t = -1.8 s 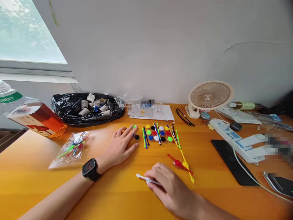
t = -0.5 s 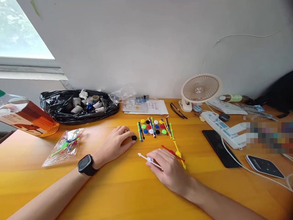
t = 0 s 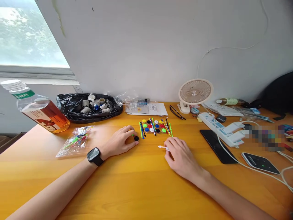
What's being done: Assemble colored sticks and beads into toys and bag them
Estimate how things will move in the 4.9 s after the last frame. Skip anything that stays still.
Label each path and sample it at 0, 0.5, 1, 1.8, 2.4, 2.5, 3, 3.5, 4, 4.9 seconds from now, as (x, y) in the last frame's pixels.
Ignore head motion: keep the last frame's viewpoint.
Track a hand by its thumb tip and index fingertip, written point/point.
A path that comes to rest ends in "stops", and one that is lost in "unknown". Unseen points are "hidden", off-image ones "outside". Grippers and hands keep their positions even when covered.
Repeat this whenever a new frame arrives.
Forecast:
white arrow spinner toy: (167, 148) (188, 145) (190, 146) stops
green arrow stick: (141, 130) (141, 130) (141, 130) (144, 145) (152, 150) (152, 150) (150, 148) (145, 156) (146, 155) (148, 155)
green round bead: hidden (132, 133) (130, 136) (132, 129) (144, 151) (145, 154) (147, 156) stops
black round bead: (136, 138) (139, 135) (140, 136) (136, 125) (135, 129) stops
left hand: (138, 142)/(139, 138) (136, 137)/(138, 134) (137, 137)/(139, 131) (136, 131)/(136, 125) (143, 154)/(146, 151) (145, 157)/(148, 154) (148, 160)/(148, 153) (146, 157)/(147, 156) stops
right hand: (169, 150)/(165, 149) (187, 149)/(182, 142) (141, 156)/(140, 143) (146, 162)/(143, 159) (153, 151)/(151, 154) (153, 150)/(152, 153) (153, 150)/(151, 151) (150, 156)/(147, 159) (151, 159)/(147, 165) (149, 159)/(148, 151)

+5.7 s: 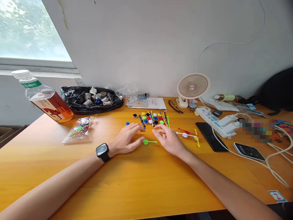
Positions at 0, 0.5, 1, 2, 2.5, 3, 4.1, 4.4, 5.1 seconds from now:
green arrow stick: (147, 142) (147, 142) (147, 142) (147, 142) (147, 142) (147, 142) (169, 140) (176, 140) (176, 139)
blue arrow stick: (142, 122) (142, 122) (142, 122) (142, 122) (139, 122) (139, 124) hidden hidden (138, 128)
blue round bead: (127, 124) (127, 124) (134, 121) (138, 117) (138, 118) (138, 118) (138, 117) (138, 118) (142, 129)
left hand: (143, 138)/(145, 134) (130, 127)/(133, 119) (132, 126)/(135, 121) (137, 128)/(140, 118) (137, 129)/(142, 128) (136, 128)/(138, 130) (136, 127)/(141, 118) (137, 127)/(141, 118) (139, 129)/(140, 129)
right hand: (153, 131)/(154, 131) (156, 128)/(158, 133) (154, 130)/(157, 135) (153, 132)/(155, 137) (152, 133)/(154, 139) (151, 134)/(153, 140) (155, 134)/(159, 138) (149, 140)/(153, 143) (149, 143)/(154, 146)

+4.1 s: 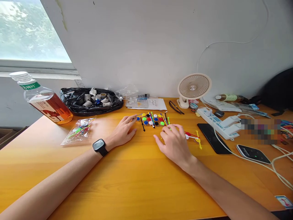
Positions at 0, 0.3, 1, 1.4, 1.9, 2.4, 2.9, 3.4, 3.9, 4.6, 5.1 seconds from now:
green arrow stick: (169, 142) (177, 142) (177, 141) (182, 143) stops
blue arrow stick: hidden hidden (138, 130) (143, 139) (145, 142) stops
blue round bead: (138, 119) (138, 119) (142, 131) (144, 139) (145, 143) stops
left hand: (136, 129)/(141, 120) (137, 129)/(141, 119) (139, 130)/(140, 131) (143, 142)/(147, 141) (146, 146)/(148, 143) (145, 144)/(146, 141) (146, 144)/(146, 145) (146, 145)/(146, 147) (145, 145)/(144, 148) (138, 129)/(141, 124) (135, 127)/(142, 124)
right hand: (155, 136)/(159, 140) (149, 142)/(154, 145) (149, 145)/(154, 148) (153, 138)/(152, 137) (151, 141)/(147, 142) (152, 141)/(147, 142) (152, 142)/(147, 145) (148, 141)/(148, 144) (148, 142)/(148, 145) (153, 133)/(150, 138) (157, 129)/(156, 135)

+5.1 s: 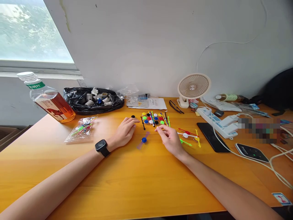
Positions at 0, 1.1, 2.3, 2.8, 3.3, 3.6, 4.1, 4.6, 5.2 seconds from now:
black arrow stick: (143, 123) hidden (133, 126) (133, 125) (134, 123) (131, 121) (130, 122) stops
black round bead: (133, 117) (133, 117) (128, 125) (128, 126) (128, 126) (127, 126) (125, 126) stops
left hand: (136, 126)/(143, 123) (135, 127)/(137, 127) (135, 128)/(132, 125) (132, 126)/(133, 127) (133, 124)/(133, 125) (130, 123)/(130, 123) (129, 125)/(129, 124) (130, 126)/(129, 128) (131, 126)/(130, 128)
right hand: (156, 128)/(156, 134) (152, 133)/(152, 140) (151, 135)/(154, 143) (151, 135)/(153, 142) (151, 136)/(153, 143) (151, 136)/(153, 143) (151, 137)/(152, 143) (150, 138)/(151, 144) (147, 149)/(142, 145)

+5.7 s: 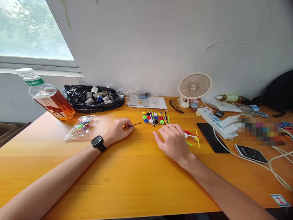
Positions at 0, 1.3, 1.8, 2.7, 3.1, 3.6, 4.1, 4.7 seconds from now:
black arrow stick: (132, 125) (145, 139) stops
black round bead: (125, 126) (145, 139) stops
left hand: (133, 128)/(133, 129) (144, 141)/(142, 144) (143, 134)/(143, 130) (138, 124)/(140, 126) (138, 124)/(140, 127) stops
right hand: (154, 134)/(157, 137) (148, 138)/(147, 140) (153, 131)/(153, 129) (152, 135)/(153, 140) (152, 135)/(153, 141) stops

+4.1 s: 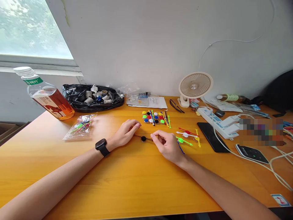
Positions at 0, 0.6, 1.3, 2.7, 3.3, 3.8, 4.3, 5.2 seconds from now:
white arrow spinner toy: (185, 134) (185, 134) (185, 134) (185, 134) (185, 134) (185, 134) (178, 141) (146, 135)
red arrow spinner toy: (188, 132) (188, 132) (188, 132) (188, 132) (188, 132) (188, 132) (175, 135) (140, 135)
yellow arrow spinner toy: (197, 138) (197, 138) (197, 138) (197, 138) (197, 138) (188, 141) (180, 143) (153, 136)
green arrow stick: (181, 141) (181, 141) (181, 141) (181, 141) (181, 141) (181, 141) (178, 145) (153, 141)
green round bead: (181, 141) (181, 141) (181, 141) (181, 141) (181, 141) (181, 141) (178, 145) (153, 141)
blue arrow stick: (181, 149) (181, 149) (181, 149) (181, 149) (181, 149) (181, 149) (172, 143) (148, 139)
blue round bead: (176, 143) (176, 143) (176, 143) (176, 143) (176, 143) (176, 143) (172, 143) (148, 140)
left hand: (140, 124)/(141, 128) (141, 125)/(142, 129) (140, 125)/(142, 130) (142, 127)/(143, 132) (145, 135)/(148, 132) (146, 143)/(148, 137) (145, 143)/(148, 141) (146, 144)/(149, 133)
right hand: (152, 135)/(153, 142) (151, 136)/(153, 143) (151, 137)/(153, 143) (151, 137)/(153, 143) (151, 137)/(153, 143) (182, 124)/(185, 117) (173, 145)/(170, 136) (147, 144)/(146, 129)

